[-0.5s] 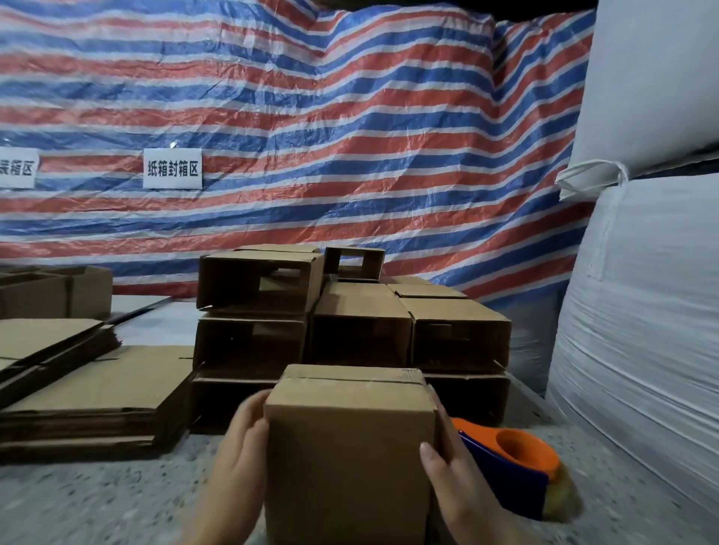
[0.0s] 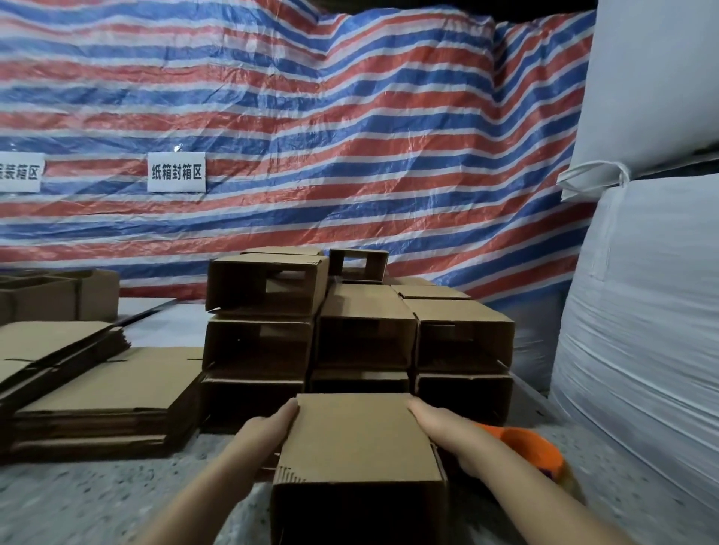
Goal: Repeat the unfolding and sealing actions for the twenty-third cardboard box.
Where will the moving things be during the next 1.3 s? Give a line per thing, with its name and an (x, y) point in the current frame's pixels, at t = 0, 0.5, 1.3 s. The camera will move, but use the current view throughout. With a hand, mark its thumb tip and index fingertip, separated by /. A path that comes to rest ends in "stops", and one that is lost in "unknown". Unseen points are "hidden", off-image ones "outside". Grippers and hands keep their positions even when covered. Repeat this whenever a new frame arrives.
small brown cardboard box: (358, 472) (385, 381) (390, 232)
left hand: (296, 397)/(292, 435) (308, 338)/(303, 327) (386, 209)/(364, 210)
right hand: (406, 386)/(415, 410) (445, 351)/(436, 345) (419, 209)/(410, 215)

